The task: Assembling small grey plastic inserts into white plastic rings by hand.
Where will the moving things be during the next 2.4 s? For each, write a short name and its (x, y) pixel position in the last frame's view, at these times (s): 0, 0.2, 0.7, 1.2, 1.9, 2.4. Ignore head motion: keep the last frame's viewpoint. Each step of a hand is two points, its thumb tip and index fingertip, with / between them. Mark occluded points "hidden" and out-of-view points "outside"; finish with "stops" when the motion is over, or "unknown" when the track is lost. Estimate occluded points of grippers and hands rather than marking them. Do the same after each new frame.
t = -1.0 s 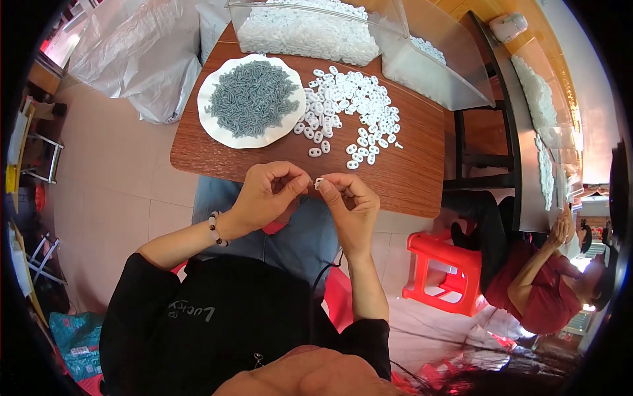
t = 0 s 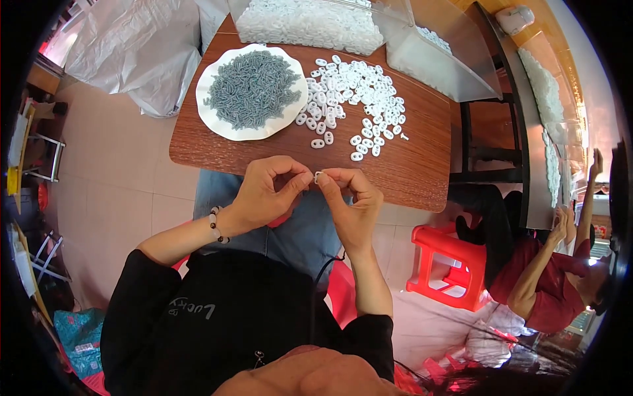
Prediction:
white plastic ring: (318, 177) (316, 178) (319, 174) (323, 172) (335, 169) (350, 166)
small grey insert: hidden hidden hidden (315, 171) (328, 168) (343, 165)
left hand: (309, 178)/(308, 181) (308, 179)/(306, 183) (310, 175)/(310, 181) (298, 164)/(308, 168) (275, 110)/(273, 101) (318, 147)/(317, 138)
right hand: (324, 179)/(326, 175) (322, 179)/(324, 176) (324, 176)/(325, 172) (328, 173)/(328, 169) (342, 171)/(340, 166) (356, 169)/(357, 163)

